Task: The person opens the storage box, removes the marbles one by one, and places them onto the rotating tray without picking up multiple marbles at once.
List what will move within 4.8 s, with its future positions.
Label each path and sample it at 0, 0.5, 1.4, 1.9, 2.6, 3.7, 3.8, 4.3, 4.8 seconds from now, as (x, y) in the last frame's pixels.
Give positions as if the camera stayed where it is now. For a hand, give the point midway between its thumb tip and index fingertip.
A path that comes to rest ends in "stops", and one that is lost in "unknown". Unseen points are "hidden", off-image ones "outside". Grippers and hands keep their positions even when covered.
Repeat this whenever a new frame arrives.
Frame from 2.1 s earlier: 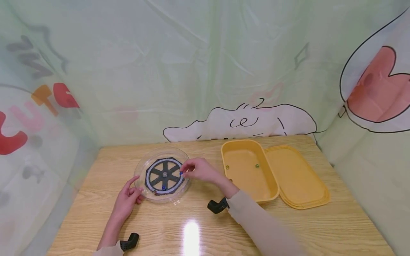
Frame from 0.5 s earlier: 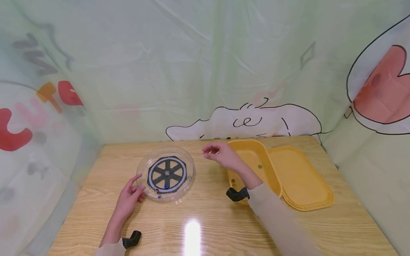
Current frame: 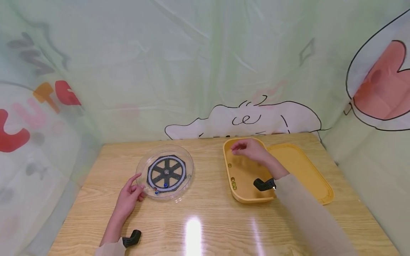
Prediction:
light green glass marble: (230, 165) (230, 165) (232, 164) (232, 157) (205, 157) (179, 168) (177, 180) stops
right hand: (241, 151) (240, 162) (239, 163) (240, 155) (213, 156) (187, 165) (188, 165) (199, 157) (227, 155)

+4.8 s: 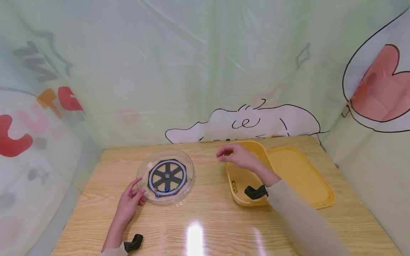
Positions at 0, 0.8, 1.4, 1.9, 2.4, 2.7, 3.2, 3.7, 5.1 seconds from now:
red glass marble: (233, 183) (233, 183) (230, 182) (232, 181) (234, 174) (232, 165) (214, 160) (192, 166) hidden
right hand: (227, 158) (244, 182) (242, 183) (242, 182) (243, 172) (241, 165) (223, 161) (201, 165) (198, 163)

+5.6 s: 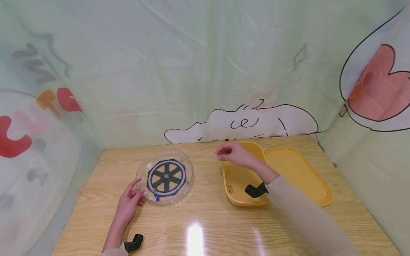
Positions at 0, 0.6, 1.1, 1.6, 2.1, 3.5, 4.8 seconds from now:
yellow glass marble: (229, 188) (229, 188) (229, 188) (229, 188) (230, 181) (192, 166) (176, 186)
right hand: (226, 157) (241, 177) (241, 186) (240, 186) (239, 181) (201, 165) (201, 164)

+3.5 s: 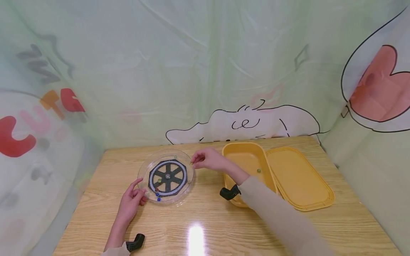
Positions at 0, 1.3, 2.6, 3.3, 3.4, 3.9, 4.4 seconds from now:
yellow glass marble: (193, 166) (178, 184) stops
right hand: (202, 165) (202, 164) (244, 193) (244, 194) (243, 193) (242, 192) (246, 190)

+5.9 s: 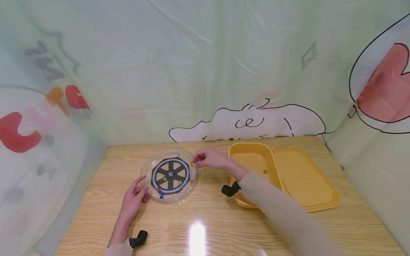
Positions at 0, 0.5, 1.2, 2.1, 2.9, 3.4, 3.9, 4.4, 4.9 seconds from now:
yellow glass marble: (192, 164) (186, 170) (164, 193) stops
right hand: (203, 165) (194, 168) (220, 155) (254, 166) (255, 175) (264, 190) (271, 199) (258, 194) (254, 193)

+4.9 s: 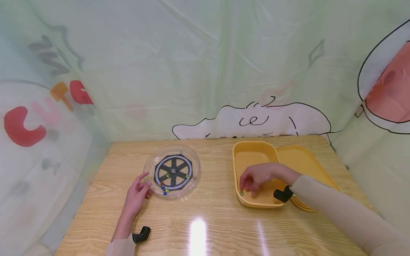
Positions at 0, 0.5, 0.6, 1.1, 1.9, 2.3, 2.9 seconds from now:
green glass marble: (242, 194) (240, 187) (240, 186) (241, 184) (228, 164) (202, 163) (185, 166)
right hand: (257, 192) (251, 188) (250, 187) (251, 185) (237, 164) (211, 163) (195, 166)

